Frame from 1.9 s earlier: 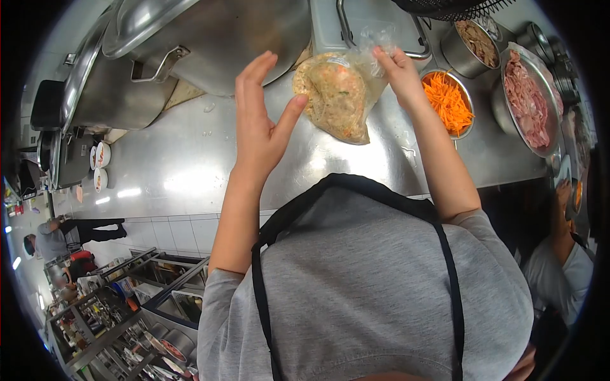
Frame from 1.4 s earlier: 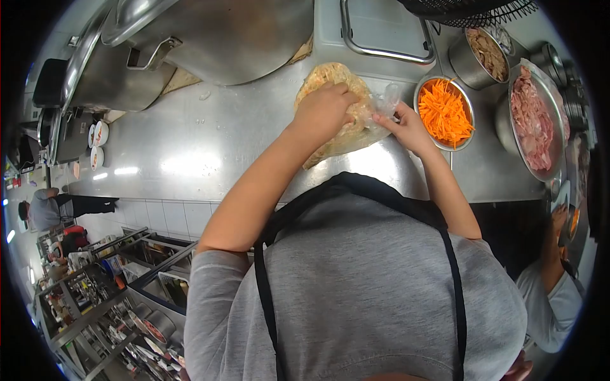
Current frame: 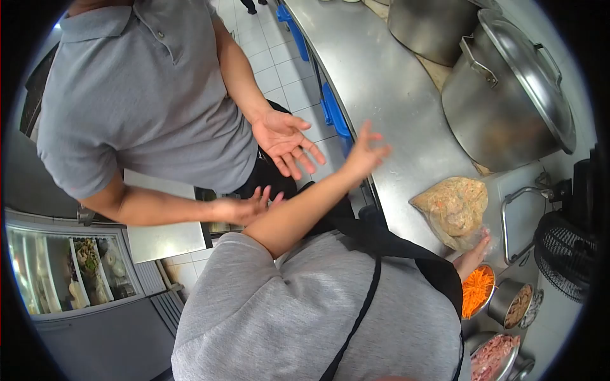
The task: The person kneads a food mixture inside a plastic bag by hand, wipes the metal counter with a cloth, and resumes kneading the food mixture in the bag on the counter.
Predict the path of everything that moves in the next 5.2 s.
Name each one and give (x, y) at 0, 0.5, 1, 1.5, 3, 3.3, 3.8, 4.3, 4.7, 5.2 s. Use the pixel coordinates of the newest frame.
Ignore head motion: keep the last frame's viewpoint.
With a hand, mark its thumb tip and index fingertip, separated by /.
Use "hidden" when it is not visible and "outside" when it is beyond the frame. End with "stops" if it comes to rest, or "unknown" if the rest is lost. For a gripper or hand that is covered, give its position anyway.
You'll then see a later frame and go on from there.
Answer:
clear plastic bag of food mixture: (456, 209) (462, 215) (458, 213) (414, 165) (346, 8) (348, 6) (315, 1) (262, 45) (245, 129) (213, 170)
pale pink cloth: outside outside outside outside outside outside outside outside (332, 30) (431, 101)
left hand: (383, 149)/(364, 122) (352, 193)/(359, 169) (244, 162)/(222, 155) (260, 41)/(262, 29) outside outside outside outside (316, 31)/(328, 28) (427, 106)/(442, 102)
right hand: (488, 236)/(485, 230) (525, 249)/(512, 248) (537, 215)/(519, 225) (520, 126)/(497, 150) outside outside outside (223, 17)/(229, 25) (172, 154)/(187, 141) (133, 222)/(146, 199)

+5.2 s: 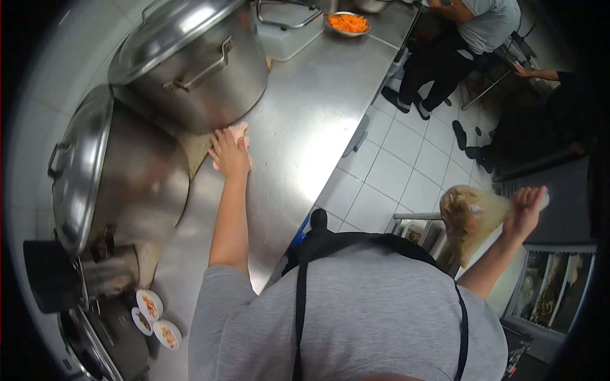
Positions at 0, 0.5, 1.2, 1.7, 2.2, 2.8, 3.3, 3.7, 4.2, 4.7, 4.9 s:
clear plastic bag of food mixture: (471, 219) (478, 163) (488, 127) (484, 118) (489, 124) (488, 127) (491, 144) (495, 152) (478, 146) (447, 143) (357, 193)
pale pink cloth: (234, 140) (261, 132) (317, 129) (289, 76) (390, 55) (307, 77) (333, 77) (349, 107) (305, 104) (232, 270) (213, 348)
left hand: (244, 141)/(228, 130) (267, 141)/(259, 128) (315, 139)/(309, 120) (309, 76)/(288, 68) (388, 62)/(390, 53) (319, 73)/(318, 73) (334, 72)/(329, 69) (358, 116)/(356, 105) (320, 117)/(320, 100) (251, 281)/(244, 266) (227, 348)/(215, 342)
right hand: (543, 188)/(531, 205) (543, 137)/(535, 152) (526, 99)/(522, 112) (520, 96)/(517, 107) (523, 104)/(520, 115) (521, 110)/(517, 121) (525, 122)/(521, 134) (526, 129)/(522, 141) (512, 115)/(509, 129) (488, 77)/(488, 101) (417, 91)/(420, 128)

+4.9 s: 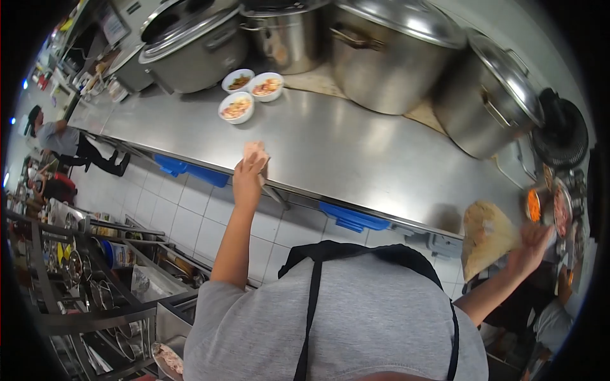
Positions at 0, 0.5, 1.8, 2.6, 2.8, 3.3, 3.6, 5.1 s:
clear plastic bag of food mixture: (488, 235) (244, 130) (110, 126) (85, 123) (84, 124) (78, 114) (78, 110) (94, 108)
pale pink cloth: (255, 157) (170, 184) hidden hidden hidden (91, 136) (104, 116) (104, 116)
left hand: (260, 173)/(266, 158) (126, 198)/(141, 177) (165, 262)/(166, 265) (134, 231)/(137, 235) (129, 228)/(132, 231) (76, 139)/(79, 136) (86, 139)/(91, 137) (91, 173)/(92, 175)
right hand: (551, 228)/(537, 243) (267, 34)/(277, 64) (103, 90)/(107, 96) (82, 103)/(85, 105) (79, 102)/(82, 105) (74, 91)/(75, 97) (73, 88)/(75, 93) (93, 110)/(98, 99)

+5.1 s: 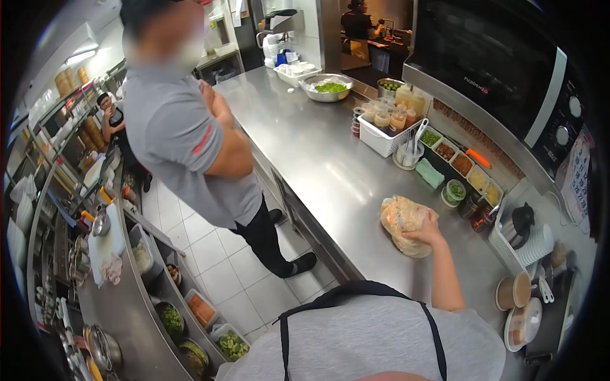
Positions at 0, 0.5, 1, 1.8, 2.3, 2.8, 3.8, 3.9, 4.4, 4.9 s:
clear plastic bag of food mixture: (406, 224) (405, 217) (394, 215) (388, 225) (393, 227) (391, 227) (396, 234) (397, 233) (404, 233) (405, 241)
left hand: (281, 322)/(278, 322) (363, 222)/(361, 209) (401, 200)/(393, 183) (391, 214)/(398, 199) (399, 217)/(410, 201) (399, 212)/(406, 191) (394, 220)/(417, 207) (394, 221)/(419, 211) (397, 222)/(408, 221) (402, 232)/(416, 225)
right hand: (406, 233)/(424, 210) (409, 230)/(429, 213) (403, 226)/(416, 206) (397, 230)/(408, 217) (412, 227)/(427, 208) (393, 243)/(405, 230) (406, 240)/(417, 225) (406, 233)/(419, 219) (412, 206)/(415, 199) (454, 264)/(453, 264)

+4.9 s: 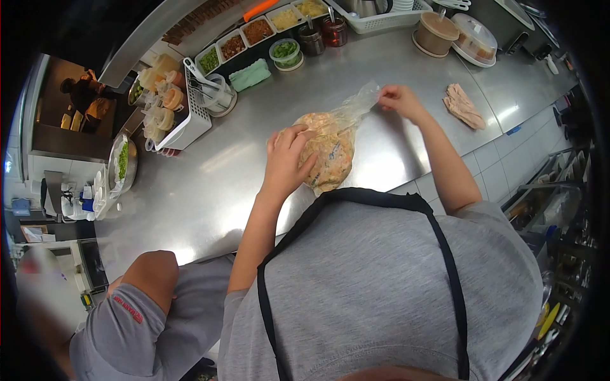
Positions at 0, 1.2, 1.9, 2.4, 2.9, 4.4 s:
clear plastic bag of food mixture: (326, 150) (317, 146) (314, 154) (318, 157) stops
left hand: (315, 155)/(314, 135) (285, 80)/(290, 75) (310, 141)/(305, 129) (315, 147)/(309, 129) (318, 142)/(310, 130) (315, 138)/(315, 126)
right hand: (379, 93)/(378, 92) (326, 111)/(318, 108) (324, 134)/(312, 122) (326, 138)/(317, 123) (329, 136)/(325, 122) (324, 135)/(315, 123)

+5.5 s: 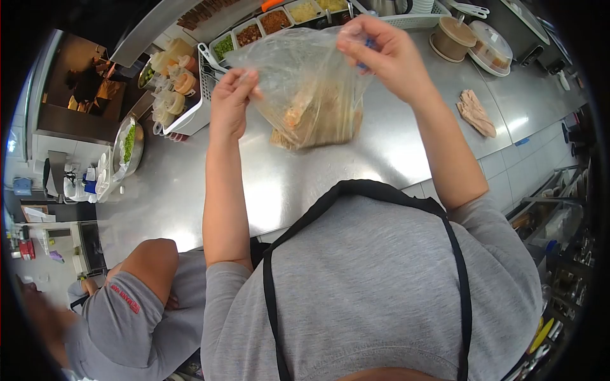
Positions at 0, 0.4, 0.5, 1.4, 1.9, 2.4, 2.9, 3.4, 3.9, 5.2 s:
clear plastic bag of food mixture: (313, 103) (311, 92) (306, 98) (325, 89) (315, 97) (312, 101) (312, 103) (309, 96) (313, 93) (308, 99)
left hand: (260, 76)/(257, 73) (275, 75)/(275, 76) (294, 75)/(295, 72) (325, 110)/(310, 87) (318, 112)/(306, 93) (315, 118)/(302, 102) (315, 116)/(305, 102) (296, 116)/(288, 105) (306, 109)/(293, 96) (298, 129)/(283, 105)
right hand: (339, 43)/(339, 44) (330, 96)/(331, 46) (316, 111)/(314, 60) (316, 78)/(325, 60) (325, 101)/(309, 81) (323, 102)/(310, 86) (322, 97)/(312, 87) (328, 101)/(311, 80) (330, 98)/(310, 79) (320, 88)/(314, 74)

